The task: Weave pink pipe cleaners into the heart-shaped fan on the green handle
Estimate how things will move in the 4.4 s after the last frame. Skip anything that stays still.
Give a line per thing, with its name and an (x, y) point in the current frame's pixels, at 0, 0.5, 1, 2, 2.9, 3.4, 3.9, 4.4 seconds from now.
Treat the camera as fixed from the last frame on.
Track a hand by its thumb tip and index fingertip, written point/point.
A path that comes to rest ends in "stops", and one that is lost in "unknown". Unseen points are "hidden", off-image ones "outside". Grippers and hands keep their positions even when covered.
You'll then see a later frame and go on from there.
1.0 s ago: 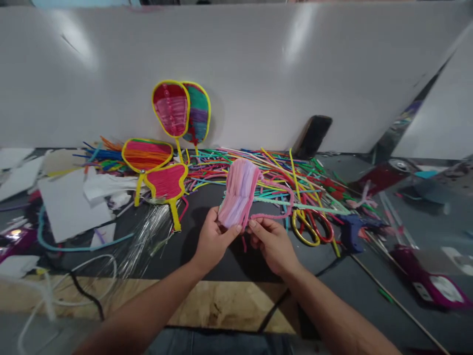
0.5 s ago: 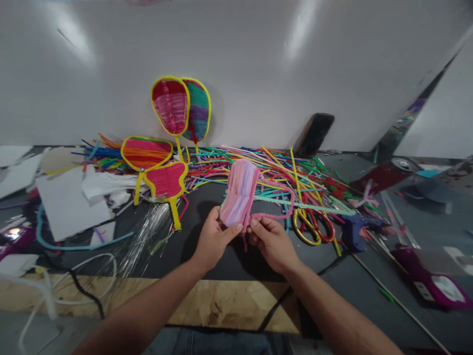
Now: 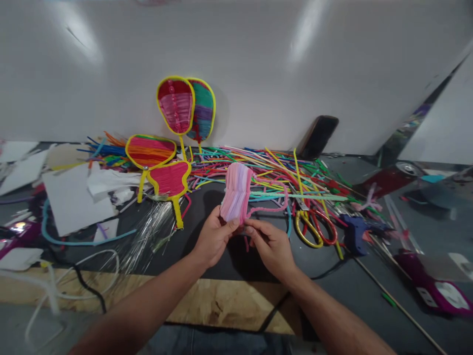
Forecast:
pink woven fan with green handle: (239, 194) (233, 192) (243, 220) (247, 212) (249, 212) (250, 217) (238, 197) (243, 200)
left hand: (241, 219)/(236, 208) (230, 210)/(226, 199) (219, 215)/(226, 208) (232, 213)/(230, 206) (246, 231)/(247, 221) (240, 221)/(242, 218) (216, 198)/(213, 197) (222, 199)/(222, 199)
right hand: (249, 230)/(243, 221) (281, 221)/(274, 212) (266, 217)/(260, 210) (267, 217)/(284, 193) (250, 226)/(249, 227) (258, 227)/(268, 197) (282, 206)/(280, 196) (259, 215)/(255, 218)

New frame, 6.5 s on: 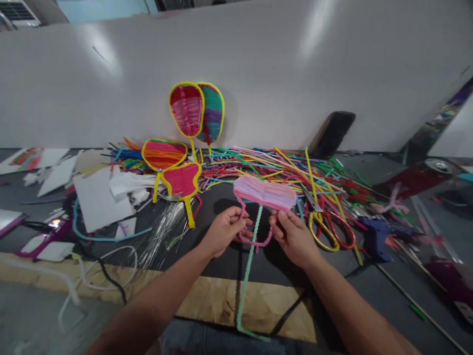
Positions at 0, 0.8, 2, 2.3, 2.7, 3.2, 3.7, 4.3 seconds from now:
left hand: (251, 219)/(247, 217) (242, 212)/(247, 214) (254, 228)/(256, 222) (247, 216)/(253, 219) (247, 216)/(250, 223) (247, 216)/(250, 220) (246, 217)/(247, 226) (243, 210)/(243, 219)
right hand: (277, 211)/(275, 214) (275, 213)/(272, 215) (261, 235)/(259, 220) (258, 237)/(256, 234) (259, 234)/(257, 233) stops

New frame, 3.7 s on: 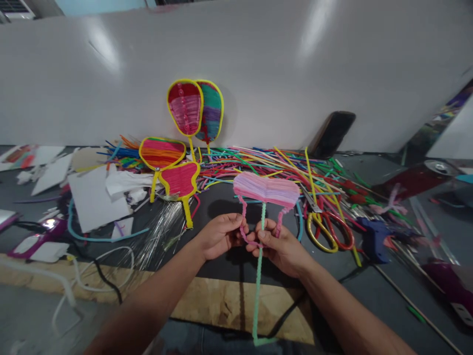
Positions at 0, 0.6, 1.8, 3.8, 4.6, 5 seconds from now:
pink woven fan with green handle: (265, 191) (262, 192) (239, 197) (229, 224) stops
long pink pipe cleaner: hidden hidden hidden hidden (367, 90) (291, 231)
left hand: (245, 218)/(246, 227) (242, 211)/(241, 220) (244, 217)/(243, 213) (208, 264)/(215, 254) (208, 263)/(215, 257) (201, 263)/(207, 249)
right hand: (258, 232)/(258, 232) (257, 233)/(258, 233) (253, 233)/(254, 240) (269, 176)/(272, 173) (328, 108)/(317, 116) (297, 232)/(292, 233)

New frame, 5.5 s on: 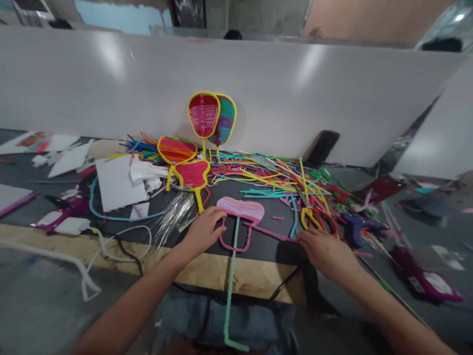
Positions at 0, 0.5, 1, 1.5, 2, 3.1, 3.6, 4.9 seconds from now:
pink woven fan with green handle: (240, 210) (242, 209) (244, 209) (233, 208) (230, 209) (230, 209) (233, 208) (245, 204)
long pink pipe cleaner: (288, 240) (271, 235) (272, 236) (261, 229) (252, 229) (235, 220) (234, 218) (243, 213)
left hand: (224, 226)/(228, 217) (227, 218)/(229, 216) (227, 216)/(231, 216) (219, 215)/(219, 219) (205, 212)/(206, 216) (202, 203)/(204, 201) (218, 207)/(219, 205) (235, 211)/(240, 214)
right hand: (301, 239)/(299, 242) (278, 235)/(276, 237) (280, 238)/(277, 240) (272, 230)/(266, 230) (234, 259)/(228, 249) (267, 216)/(264, 218) (252, 216)/(249, 212) (257, 211)/(251, 213)

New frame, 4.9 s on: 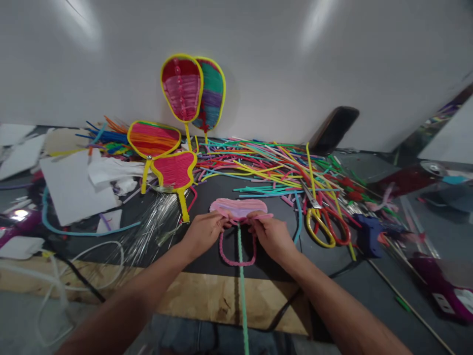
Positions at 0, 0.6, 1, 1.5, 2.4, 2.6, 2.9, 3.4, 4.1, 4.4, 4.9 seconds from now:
left hand: (226, 218)/(232, 221) (226, 217)/(231, 220) (233, 214)/(238, 213) (232, 218)/(237, 217) (233, 219)/(237, 218) (232, 220)/(236, 219) (230, 222)/(235, 223) (231, 226)/(238, 225) stops
right hand: (254, 218)/(245, 220) (251, 217)/(245, 218) (248, 217)/(243, 218) (246, 221)/(241, 225) (246, 221)/(242, 221) (247, 220)/(241, 219) (245, 222)/(241, 221) (243, 223)/(238, 220) (246, 222)/(240, 222) (247, 221)/(241, 223) (244, 227)/(238, 227)

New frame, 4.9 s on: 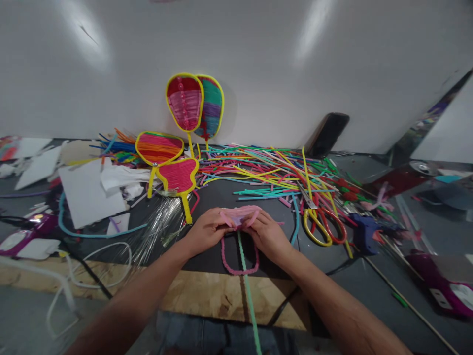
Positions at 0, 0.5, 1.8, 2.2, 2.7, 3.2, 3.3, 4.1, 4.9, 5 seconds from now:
left hand: (232, 228)/(236, 228) (233, 226)/(238, 224) (235, 224)/(239, 224) (239, 223)/(238, 224) (239, 223)/(241, 224) (233, 218)/(232, 219) (235, 219)/(233, 219) (238, 222)/(240, 221) (237, 221)/(236, 219) (236, 221)/(236, 219)
right hand: (243, 227)/(238, 227) (242, 226)/(238, 228) (241, 226)/(238, 227) (242, 225)/(238, 224) (247, 220)/(243, 221) (253, 221)/(250, 223) (247, 227)/(244, 223) (246, 223)/(241, 209) (252, 216)/(248, 216) (250, 218)/(246, 217)

